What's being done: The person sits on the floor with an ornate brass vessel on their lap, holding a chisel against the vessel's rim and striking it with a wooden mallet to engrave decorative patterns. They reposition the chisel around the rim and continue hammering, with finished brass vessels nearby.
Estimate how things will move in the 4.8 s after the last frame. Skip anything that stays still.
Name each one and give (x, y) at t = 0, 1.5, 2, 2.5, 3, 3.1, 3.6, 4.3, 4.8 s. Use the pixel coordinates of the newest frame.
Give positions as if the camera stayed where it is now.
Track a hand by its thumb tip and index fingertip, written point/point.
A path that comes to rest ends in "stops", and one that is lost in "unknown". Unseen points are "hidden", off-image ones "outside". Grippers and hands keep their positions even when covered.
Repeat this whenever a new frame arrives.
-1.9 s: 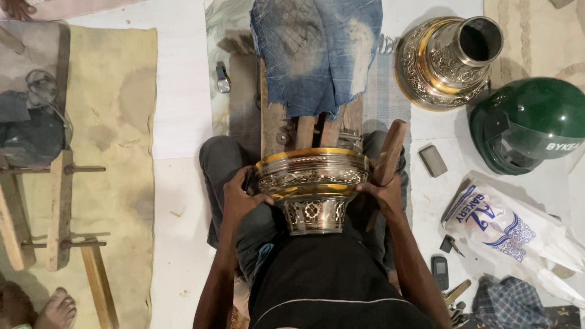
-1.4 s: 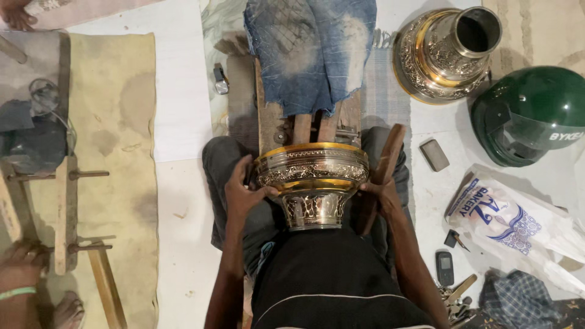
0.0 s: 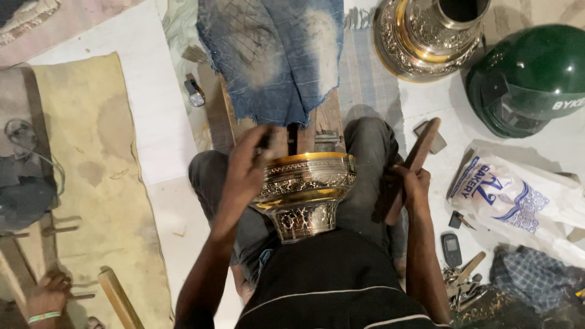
wooden mallet stick: (412, 170) (407, 185) (432, 169) (414, 161) (411, 157) (414, 156) (409, 155) (405, 150) (418, 151)
small metal chisel: (264, 143) (365, 145) (367, 146) (366, 143) (363, 140) (363, 142) (361, 141) (359, 141) (354, 139)
left hand: (273, 145)/(269, 123) (351, 157)/(368, 139) (350, 157)/(367, 139) (348, 158)/(364, 137) (346, 155)/(360, 138) (348, 153)/(361, 137) (345, 154)/(359, 137) (345, 155)/(356, 136) (338, 152)/(350, 134)
right hand: (394, 164)/(392, 166) (396, 196)/(404, 174) (425, 196)/(425, 161) (417, 190)/(417, 159) (413, 191)/(411, 150) (413, 189)/(414, 149) (413, 187)/(413, 153) (415, 181)/(411, 139) (410, 181)/(405, 144)

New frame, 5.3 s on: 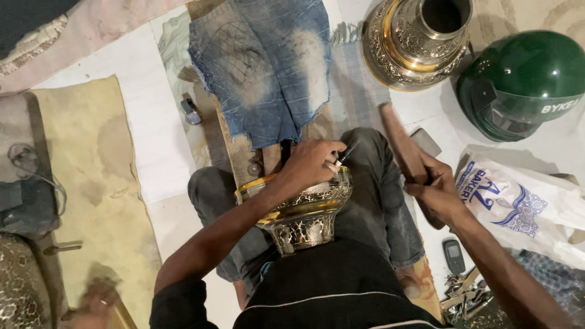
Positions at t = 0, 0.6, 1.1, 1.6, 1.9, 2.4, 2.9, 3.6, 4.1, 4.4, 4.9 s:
wooden mallet stick: (409, 161) (394, 160) (394, 159) (410, 157) (402, 156) (390, 160) (381, 174) (406, 164) (387, 167) (398, 157) (390, 154)
small metal chisel: (346, 154) (343, 151) (342, 154) (339, 151) (339, 151) (335, 150) (329, 151) (338, 157) (334, 158) (332, 154) (328, 155)
left hand: (334, 168)/(344, 147) (329, 169)/(339, 148) (330, 170)/(340, 149) (322, 170)/(333, 147) (319, 171)/(332, 147) (316, 169)/(329, 143) (321, 170)/(325, 145) (310, 177)/(333, 148) (310, 176)/(330, 148) (309, 175)/(327, 148) (307, 178)/(324, 150)
right hand: (408, 191)/(402, 151) (407, 191)/(399, 150) (406, 192)/(394, 150) (404, 186)/(398, 169) (404, 185)/(398, 146) (411, 185)/(400, 160) (371, 198)/(372, 180) (402, 203)/(408, 167) (409, 199)/(402, 171) (410, 198)/(401, 161) (405, 195)/(397, 154)

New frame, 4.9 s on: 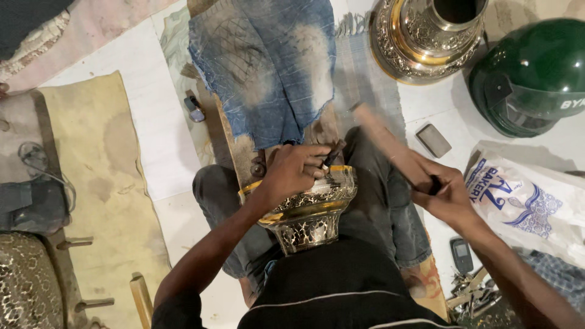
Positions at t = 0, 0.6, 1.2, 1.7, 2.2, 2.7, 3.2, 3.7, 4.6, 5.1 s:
wooden mallet stick: (398, 154) (397, 146) (384, 153) (375, 155) (386, 144) (387, 142) (391, 144) (381, 151) (374, 146) (366, 150)
small metal chisel: (333, 154) (331, 154) (328, 154) (325, 156) (319, 155) (318, 157) (314, 157) (314, 156) (308, 157) (306, 156)
left hand: (311, 178)/(328, 149) (308, 178)/(325, 147) (305, 180)/(320, 147) (303, 181)/(318, 150) (303, 184)/(312, 149) (302, 181)/(314, 150) (297, 180)/(309, 151) (298, 181)/(309, 151) (289, 179)/(302, 152) (291, 176)/(299, 154)
right hand: (412, 196)/(404, 153) (410, 192)/(402, 152) (415, 190)/(396, 149) (408, 187)/(397, 146) (405, 187)/(396, 142) (408, 189)/(391, 146) (405, 188)/(390, 148) (406, 188)/(386, 150) (396, 184)/(379, 148) (397, 184)/(377, 143)

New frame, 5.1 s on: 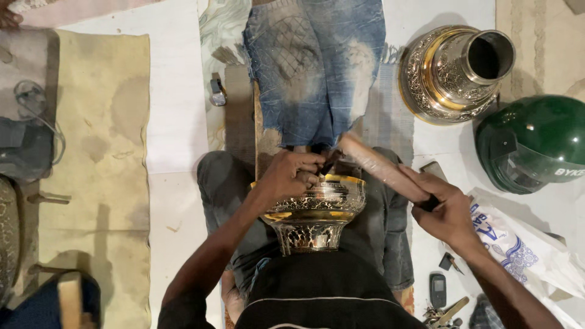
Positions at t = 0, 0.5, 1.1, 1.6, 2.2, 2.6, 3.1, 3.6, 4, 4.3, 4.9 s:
wooden mallet stick: (388, 172) (383, 171) (391, 167) (379, 169) (384, 155) (378, 149) (364, 158) (357, 163) (360, 156) (369, 140) (386, 147)
small metal chisel: (329, 164) (327, 167) (324, 163) (321, 163) (316, 160) (312, 161) (309, 161) (304, 162) (304, 161) (303, 161) (275, 149)
left hand: (310, 180)/(323, 161) (304, 182)/(322, 161) (302, 179)/(318, 158) (297, 178)/(318, 157) (293, 179)/(311, 157) (290, 182)/(307, 159) (289, 179)/(307, 160) (287, 180)/(299, 159) (287, 178)/(302, 161) (284, 175)/(299, 157) (276, 164)/(278, 145)
right hand: (411, 210)/(402, 168) (413, 205)/(406, 164) (414, 209)/(403, 166) (411, 205)/(398, 165) (408, 197)/(395, 156) (401, 193)/(385, 156) (396, 193)/(375, 147) (397, 190)/(380, 145) (398, 190)/(381, 156) (385, 189)/(371, 142) (383, 194)/(386, 142)

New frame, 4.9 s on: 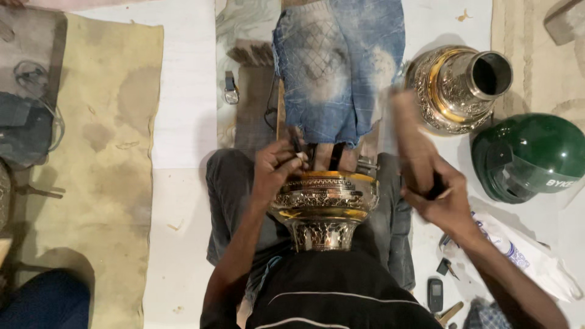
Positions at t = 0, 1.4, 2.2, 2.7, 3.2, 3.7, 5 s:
wooden mallet stick: (414, 148) (393, 176) (388, 172) (386, 168) (391, 184) (382, 162) (390, 169)
small metal chisel: (300, 146) (320, 164) (312, 166) (315, 163) (312, 168) (310, 160) (306, 160)
left hand: (300, 161)/(303, 143) (302, 176)/(317, 158) (296, 175)/(313, 166) (300, 177)/(314, 162) (296, 175)/(311, 163) (294, 176)/(307, 165) (298, 172)/(304, 162)
right hand: (408, 193)/(415, 144) (391, 196)/(391, 193) (387, 183)/(385, 184) (379, 181)/(376, 180) (378, 183)/(371, 165) (376, 175)/(382, 175) (376, 166)/(380, 169)

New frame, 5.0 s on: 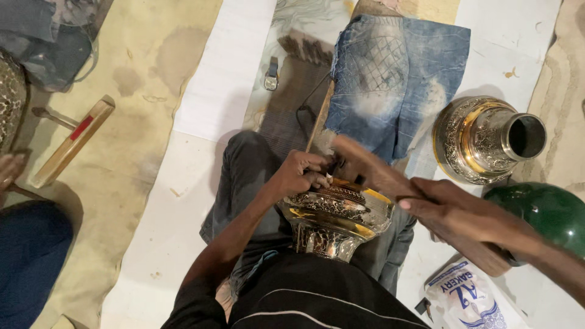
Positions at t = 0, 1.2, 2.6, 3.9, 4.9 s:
wooden mallet stick: (416, 201) (415, 194) (389, 174) (394, 189) (374, 168)
small metal chisel: (332, 168) (327, 167) (317, 169) (311, 168) (307, 165)
left hand: (320, 177)/(329, 169) (318, 179)/(327, 173) (309, 176)/(318, 168) (308, 178)/(318, 170) (303, 178)/(315, 168)
right hand: (406, 194)/(403, 198) (396, 196)/(400, 200) (379, 180)/(383, 176) (372, 177)/(373, 176) (364, 181)/(375, 185)

